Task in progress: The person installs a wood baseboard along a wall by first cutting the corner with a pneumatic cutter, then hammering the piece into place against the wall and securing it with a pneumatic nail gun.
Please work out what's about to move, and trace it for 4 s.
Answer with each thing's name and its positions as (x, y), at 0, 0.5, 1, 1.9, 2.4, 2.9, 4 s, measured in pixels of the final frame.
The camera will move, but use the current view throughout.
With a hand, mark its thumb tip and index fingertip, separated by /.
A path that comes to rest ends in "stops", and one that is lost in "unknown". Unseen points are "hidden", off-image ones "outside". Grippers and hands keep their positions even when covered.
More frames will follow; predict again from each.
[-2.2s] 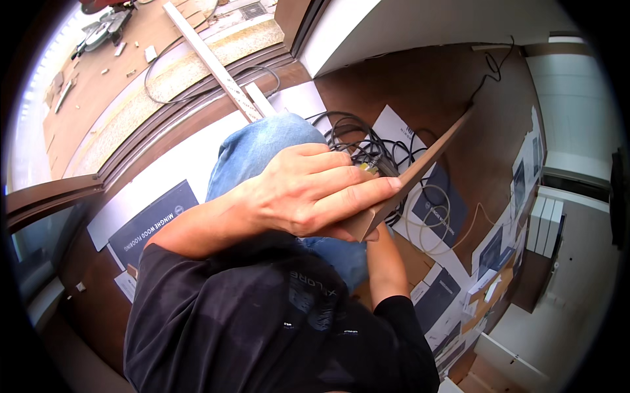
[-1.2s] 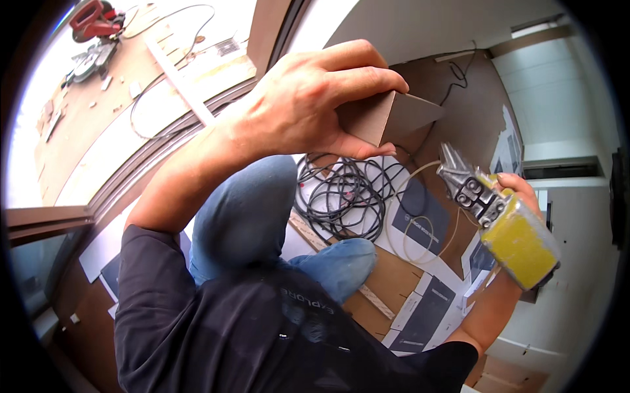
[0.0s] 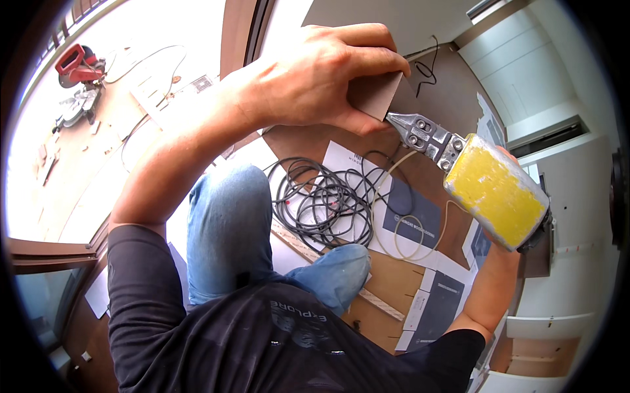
L-shaped brown wood baseboard: (392, 96) (395, 93) (398, 85) (401, 82) (415, 67) (392, 58) (384, 41)
yellow pneumatic nail gun: (479, 180) (483, 175) (485, 170) (492, 174) (503, 153) (431, 202) (337, 216)
left hand: (376, 122)/(406, 70) (375, 115)/(408, 66) (377, 112)/(410, 60) (387, 109)/(419, 56) (403, 94)/(429, 43) (377, 81)/(386, 27) outside
right hand: (489, 175)/(493, 144) (486, 194)/(496, 146) (487, 190)/(502, 152) (487, 185)/(499, 162) (487, 167)/(494, 150) (425, 217)/(434, 189) (329, 228)/(335, 209)

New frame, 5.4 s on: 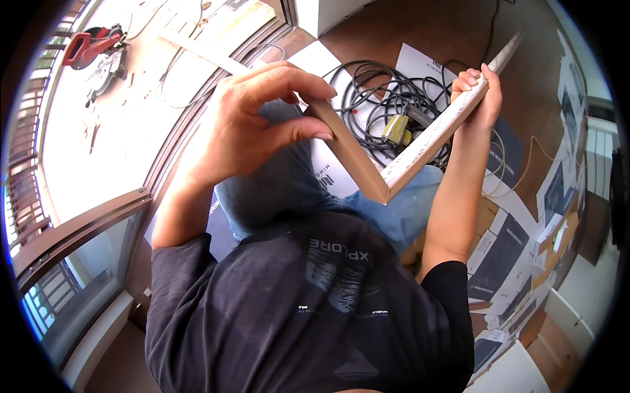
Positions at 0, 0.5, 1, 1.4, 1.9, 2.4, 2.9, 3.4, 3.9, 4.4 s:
L-shaped brown wood baseboard: (438, 131) (428, 103) (401, 69) (382, 59) (397, 77) (364, 54) (340, 43) (321, 39) (333, 40) (331, 34)
white cardboard packaging flap: (315, 59) (315, 59) (315, 59) (315, 59) (319, 69) (301, 66) (316, 62) stops
left hand: (325, 135)/(328, 95) (361, 169)/(354, 55) (337, 96)/(306, 1) (284, 42)/(280, 36) (313, 57)/(310, 51) (302, 75)/(313, 71) (315, 38)/(310, 46) (312, 32)/(306, 35) (325, 38)/(310, 38) (321, 43)/(314, 43)
right hand: (485, 65)/(481, 76) (468, 48)/(469, 60) (449, 15)/(450, 28) (411, 11)/(414, 20) (407, 29)/(407, 35) (381, 6)/(378, 8) (366, 23)/(371, 24) (341, 32)/(348, 28) (343, 32)/(348, 28) (338, 30)/(344, 28)

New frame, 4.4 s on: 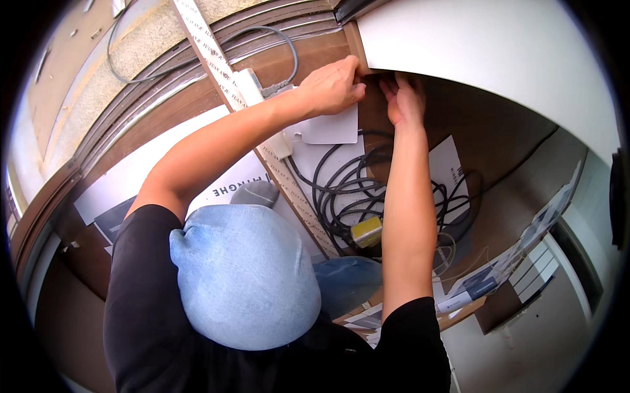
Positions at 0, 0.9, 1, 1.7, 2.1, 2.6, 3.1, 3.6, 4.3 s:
L-shaped brown wood baseboard: (384, 74) (431, 54) (441, 57) (457, 55) (429, 60) (425, 60) (417, 56) (425, 62) (408, 21)
white cardboard packaging flap: (330, 126) (330, 126) (330, 126) (330, 126) (330, 126) (338, 130) (309, 132) (332, 137) (332, 137)
left hand: (361, 89)/(352, 76) (381, 65)/(385, 53) (365, 71)/(365, 62) (358, 67)/(355, 54) (363, 70)/(338, 54) (344, 96)/(341, 80) (335, 87)/(329, 54) (368, 69)/(351, 37) (310, 17)/(315, 2)
right hand: (396, 69)/(404, 66) (404, 56)/(404, 61) (381, 58)/(387, 66) (439, 52)/(453, 55) (400, 58)/(412, 57) (399, 53)/(403, 54) (401, 54)/(408, 55) (401, 58)/(409, 58) (394, 85)/(403, 80)

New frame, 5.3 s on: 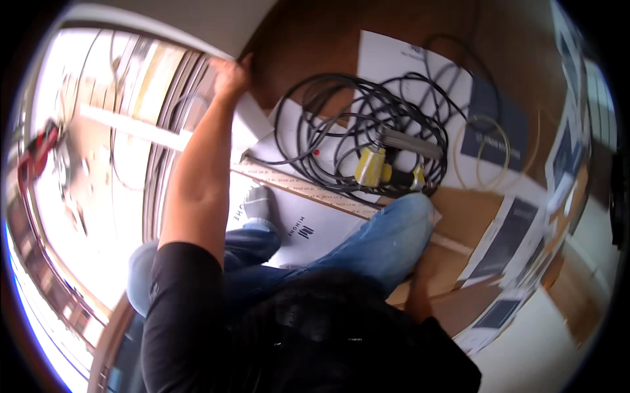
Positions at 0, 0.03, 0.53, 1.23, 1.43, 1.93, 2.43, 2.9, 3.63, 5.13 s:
L-shaped brown wood baseboard: (261, 29) (294, 37) (299, 9) (298, 10) (293, 16) (290, 22) (298, 8) (297, 9) outside (285, 16)
yellow pneumatic nail gun: (389, 167) (389, 167) (389, 167) (389, 167) (389, 167) (389, 167) (389, 167) (389, 167) (397, 173) (314, 70)
claw hammer with wooden handle: hidden hidden (433, 286) (218, 53) (198, 67) (207, 66) (292, 52) (407, 69) (408, 78) (408, 78)
left hand: (270, 71)/(268, 57) (281, 72)/(274, 58) (273, 57)/(232, 62) (276, 57)/(237, 60) (274, 62)/(238, 62) (261, 69)/(239, 62) (276, 59)/(234, 62) (278, 56)/(240, 58) (273, 57)/(230, 56) (277, 59)/(237, 62)
right hand: (443, 246)/(451, 244) (443, 251)/(450, 250) (451, 269)/(450, 267) (277, 6)/(293, 8) (252, 24)/(266, 26) (246, 25)/(258, 25) (320, 58)/(329, 44) (426, 74)/(422, 59) (411, 172)/(403, 180) (318, 88)/(312, 67)

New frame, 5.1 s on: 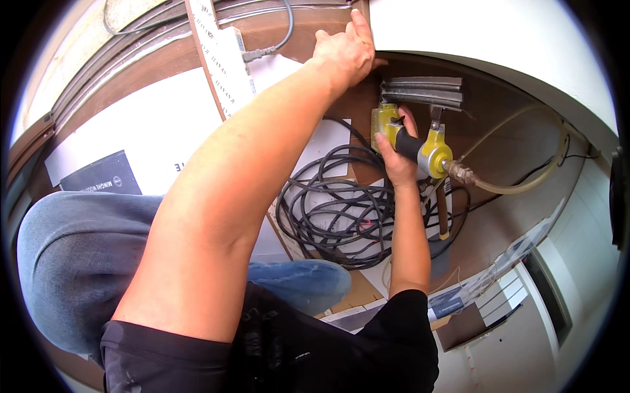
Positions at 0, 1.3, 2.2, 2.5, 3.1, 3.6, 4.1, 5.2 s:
L-shaped brown wood baseboard: (448, 59) (450, 63) (447, 61) (451, 63) (452, 63) (470, 77) (365, 43) (365, 43)
yellow pneumatic nail gun: (408, 133) (404, 131) (402, 132) (404, 129) (407, 127) (385, 315) (334, 314) (347, 240)
left hand: (385, 64)/(352, 15) (359, 50)/(353, 15) (373, 60)/(350, 15) (372, 58)/(351, 13) (377, 59)/(353, 13) (385, 62)/(353, 12) outside (276, 6)/(279, 8)
right hand: (379, 134)/(397, 110) (374, 125)/(389, 107) (373, 123)/(396, 101) (374, 123)/(395, 103) (378, 121)/(400, 101) (372, 299)/(400, 300) (315, 317)/(336, 311) (334, 272)/(362, 253)

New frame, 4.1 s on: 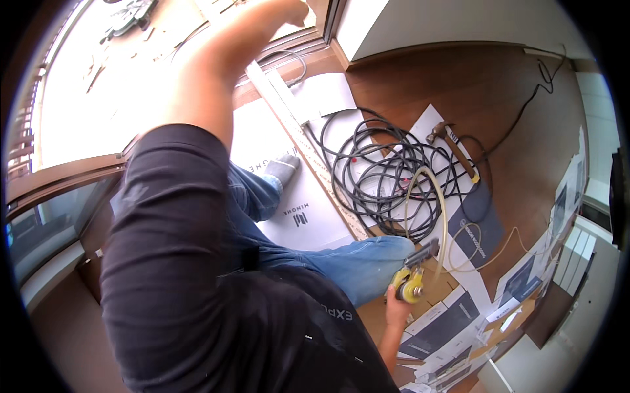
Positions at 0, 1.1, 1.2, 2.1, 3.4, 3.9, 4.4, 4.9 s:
L-shaped brown wood baseboard: (418, 47) (418, 47) (418, 47) (418, 47) (351, 64) stops
yellow pneumatic nail gun: (411, 278) (395, 195) (389, 186) (379, 188) stops
claw hammer with wooden handle: (457, 149) (457, 149) (457, 149) (460, 154) (339, 23) (339, 27) (343, 32) (407, 94)
left hand: (300, 25)/(294, 18) (296, 58)/(297, 60) (300, 52)/(299, 55) (326, 54)/(344, 46) (332, 56)/(346, 48) (336, 56)/(349, 49) (333, 58)/(346, 49) (319, 65)/(338, 46)
right hand: (393, 287)/(412, 276) (394, 222)/(408, 193) (394, 208)/(402, 180) (452, 156)/(457, 142) (344, 15)/(353, 19) (343, 20)/(349, 27) (352, 28)/(353, 32) (403, 108)/(421, 101)

